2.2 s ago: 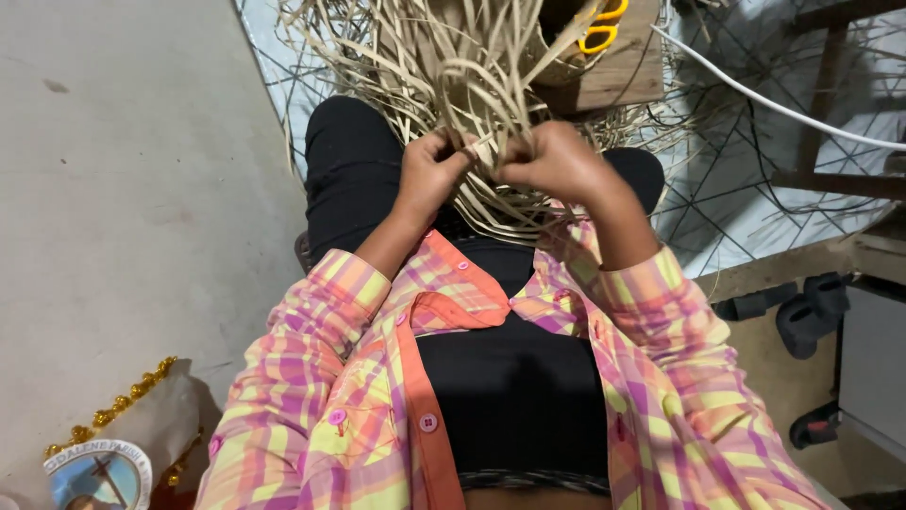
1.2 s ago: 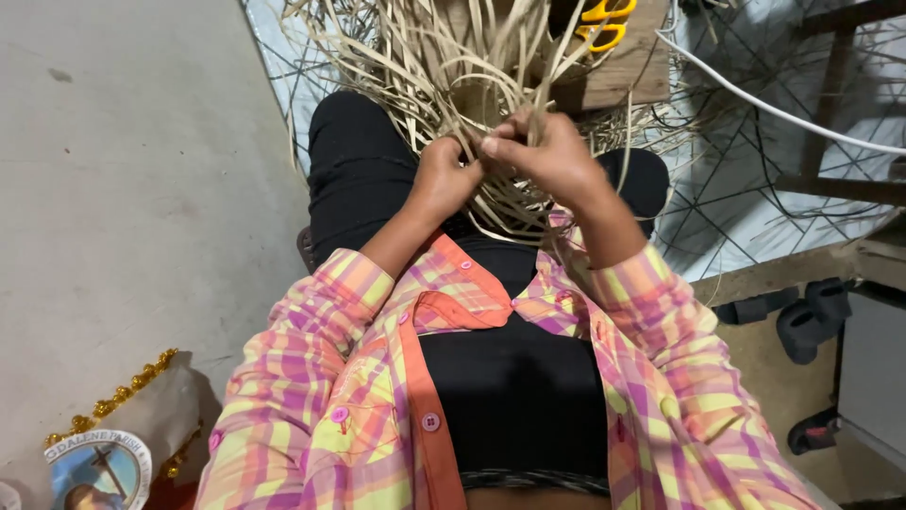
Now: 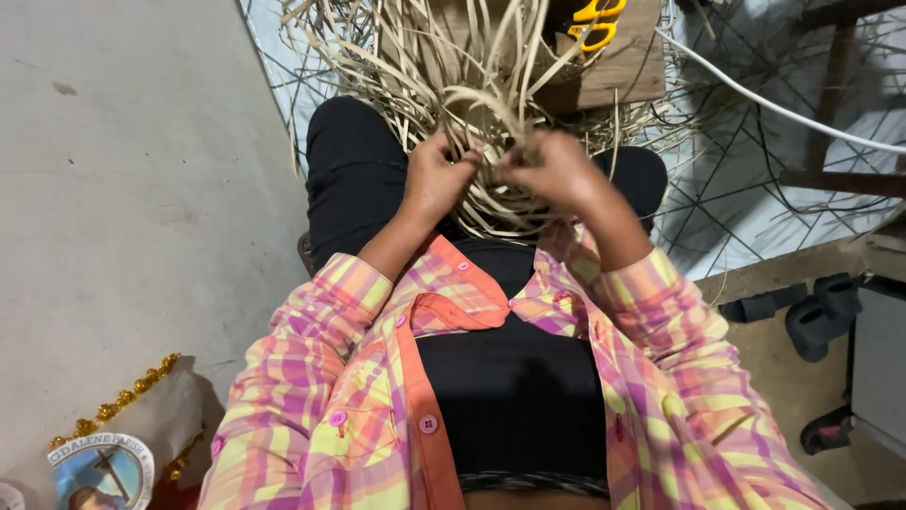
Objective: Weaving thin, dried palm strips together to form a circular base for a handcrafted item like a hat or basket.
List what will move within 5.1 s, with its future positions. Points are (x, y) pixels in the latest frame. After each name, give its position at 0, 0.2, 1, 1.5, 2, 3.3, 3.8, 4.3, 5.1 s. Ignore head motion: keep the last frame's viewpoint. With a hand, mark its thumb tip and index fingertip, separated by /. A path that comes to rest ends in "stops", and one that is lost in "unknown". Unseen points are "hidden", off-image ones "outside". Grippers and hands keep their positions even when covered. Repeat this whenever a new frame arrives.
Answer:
partly woven palm-strip basket: (477, 120) (479, 122) (475, 124) (483, 120) (493, 119) (466, 81) (465, 70) (456, 109) (442, 111)
left hand: (479, 154)/(477, 151) (483, 146)/(474, 167) (480, 167)/(472, 162) (470, 163)/(478, 153) (480, 141)/(484, 140) (481, 121)/(471, 127) (484, 120)/(465, 106) (435, 141)/(419, 151) (450, 149)/(445, 152)
right hand: (495, 186)/(505, 174) (502, 159)/(503, 149) (490, 140)/(478, 131) (521, 140)/(510, 126) (550, 221)/(611, 217) (488, 130)/(479, 105) (474, 123)/(478, 118) (495, 132)/(480, 120) (464, 144)/(463, 147)

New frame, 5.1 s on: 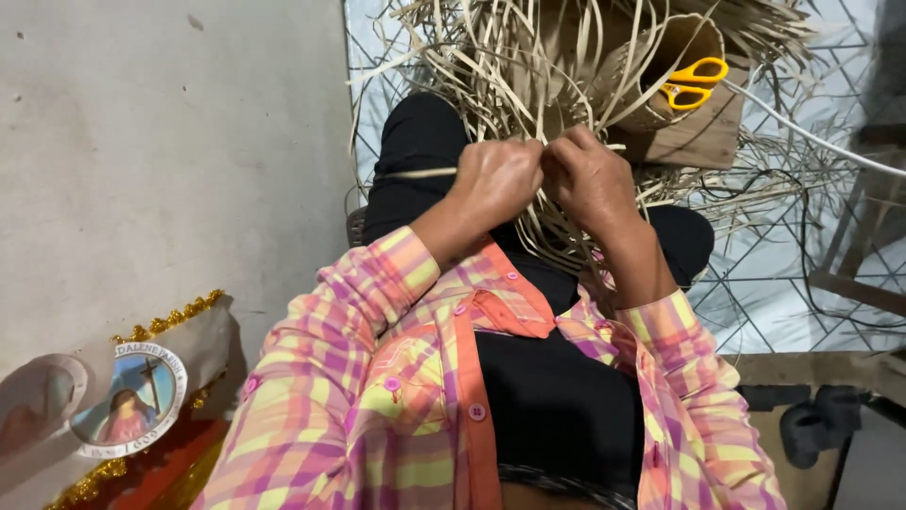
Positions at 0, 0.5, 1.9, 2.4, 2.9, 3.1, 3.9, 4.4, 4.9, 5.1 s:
partly woven palm-strip basket: (541, 125) (536, 140) stops
left hand: (537, 161)/(529, 163) (352, 47)/(347, 48) (537, 175)/(526, 186) (534, 176)/(524, 192) (531, 175)/(520, 189) (533, 178)/(521, 189) (535, 187)/(526, 196) (535, 188)/(527, 195) (536, 186)/(531, 192) (532, 188)/(533, 192)
right hand: (552, 159)/(552, 162) (577, 166)/(573, 166) (562, 174)/(558, 178) (592, 160)/(584, 163) (704, 168)/(710, 158) (592, 176)/(586, 193) (569, 178)/(566, 185) (562, 177)/(562, 186) (548, 188)/(549, 195) (554, 187)/(557, 194)

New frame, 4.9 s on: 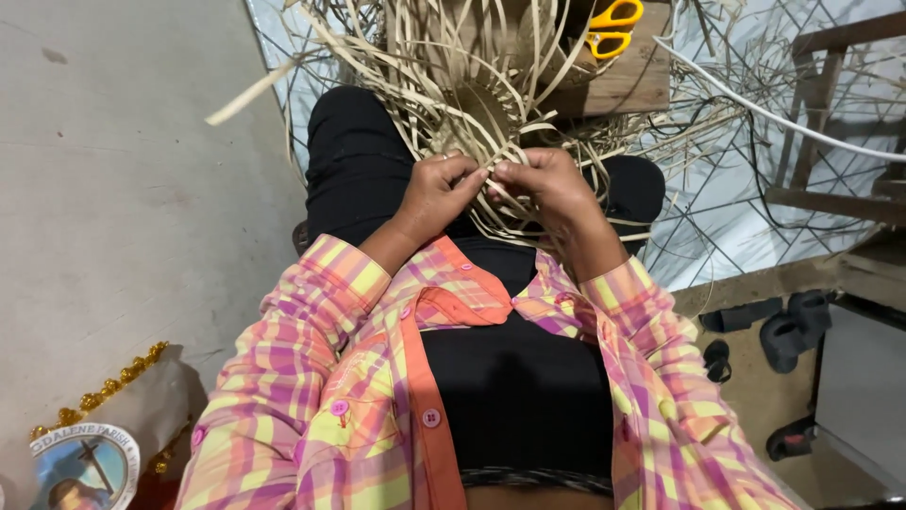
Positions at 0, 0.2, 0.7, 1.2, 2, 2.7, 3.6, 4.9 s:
left hand: (483, 170)/(480, 177) (480, 172)/(482, 176) (481, 173)/(478, 184) (481, 188)/(464, 192) (478, 175)/(481, 180) (481, 174)/(489, 170) stops
right hand: (496, 170)/(499, 177) (502, 167)/(507, 173) (486, 160)/(488, 154) (464, 128)/(462, 135) (494, 220)/(495, 213) (522, 150)/(525, 159) (497, 188)/(506, 190) (497, 193)/(505, 189)

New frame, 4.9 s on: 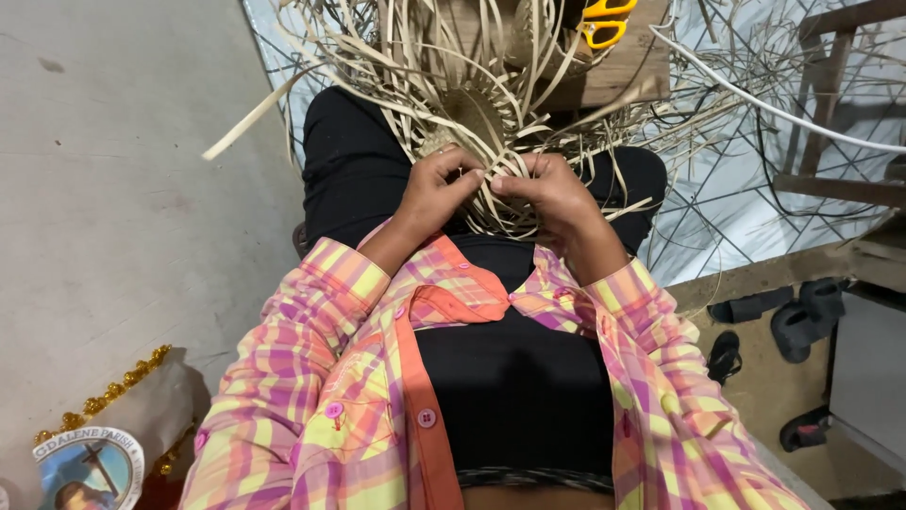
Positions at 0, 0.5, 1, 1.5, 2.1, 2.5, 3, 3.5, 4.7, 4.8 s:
right hand: (493, 188)/(501, 184) (491, 187)/(501, 187) (492, 187)/(501, 184) (489, 156)/(490, 152) (487, 196)/(491, 183) (532, 193)/(534, 164) (545, 168)/(542, 157) (490, 178)/(490, 175) (486, 215)/(495, 199) (502, 195)/(513, 176)

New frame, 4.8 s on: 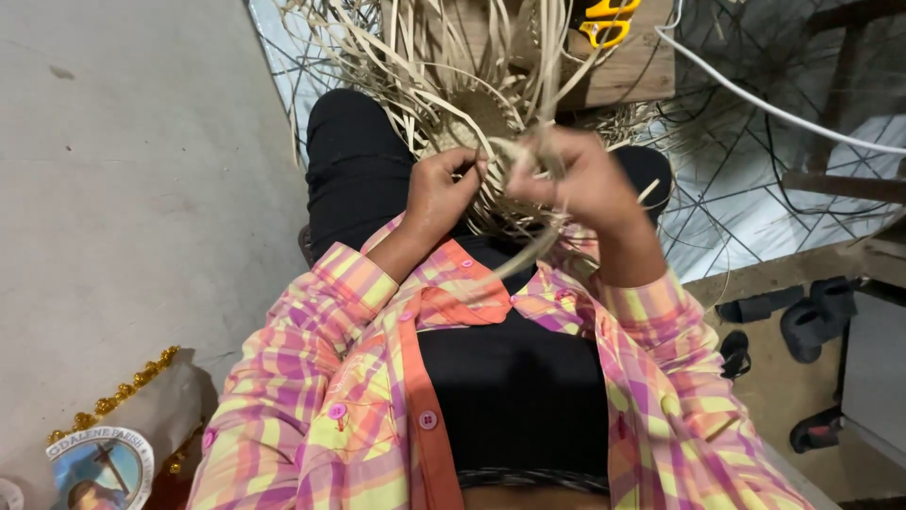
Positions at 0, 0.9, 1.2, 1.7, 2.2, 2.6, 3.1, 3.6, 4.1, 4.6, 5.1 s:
partly woven palm-strip basket: (474, 125) (471, 126) (472, 124) (475, 125) (473, 101) (466, 110) (468, 112) (458, 112) (458, 112) (457, 112) (446, 110)
left hand: (479, 166)/(486, 159) (492, 180)/(487, 175) (492, 177)/(484, 180) (490, 169)/(494, 163) (524, 140)/(536, 134) (490, 150)/(493, 149) (484, 147)/(482, 154) (474, 151)/(478, 151) (470, 145)/(464, 140) (450, 147)/(462, 147) (461, 151)/(456, 146)
right hand: (505, 197)/(517, 177) (502, 151)/(512, 132) (483, 164)/(493, 160) (507, 214)/(495, 164) (507, 152)/(521, 152) (495, 171)/(499, 161) (501, 176)/(500, 166) (502, 167)/(501, 160) (498, 170)/(499, 165) (538, 106)/(540, 97) (471, 125)/(463, 126)

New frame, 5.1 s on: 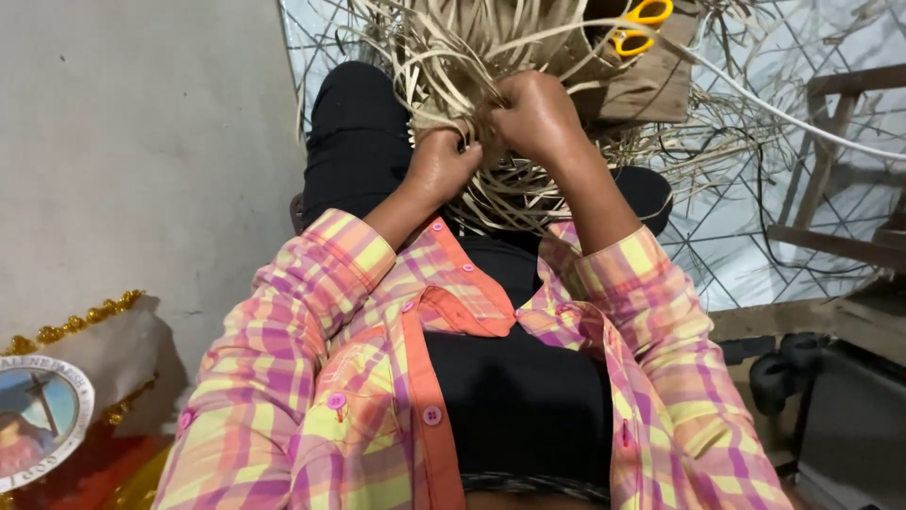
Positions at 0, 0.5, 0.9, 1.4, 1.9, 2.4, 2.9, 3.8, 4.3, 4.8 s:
partly woven palm-strip basket: (470, 105) (470, 112) (471, 108) (470, 105) (480, 104) (476, 100) (455, 118) (478, 92) (475, 96) (474, 84)
left hand: (478, 148)/(473, 143) (474, 155)/(477, 145) (484, 138)/(476, 141) (470, 135)/(465, 126) (474, 137)/(479, 139) (474, 124)/(484, 106) unknown
right hand: (494, 122)/(485, 122) (493, 181)/(501, 173) (501, 171)/(511, 156) (497, 154)/(498, 134) (550, 152)/(658, 44) (462, 190)/(499, 153) (467, 168)/(489, 175) (503, 111)/(503, 103) (617, 138)/(614, 142) (612, 152)/(607, 140)

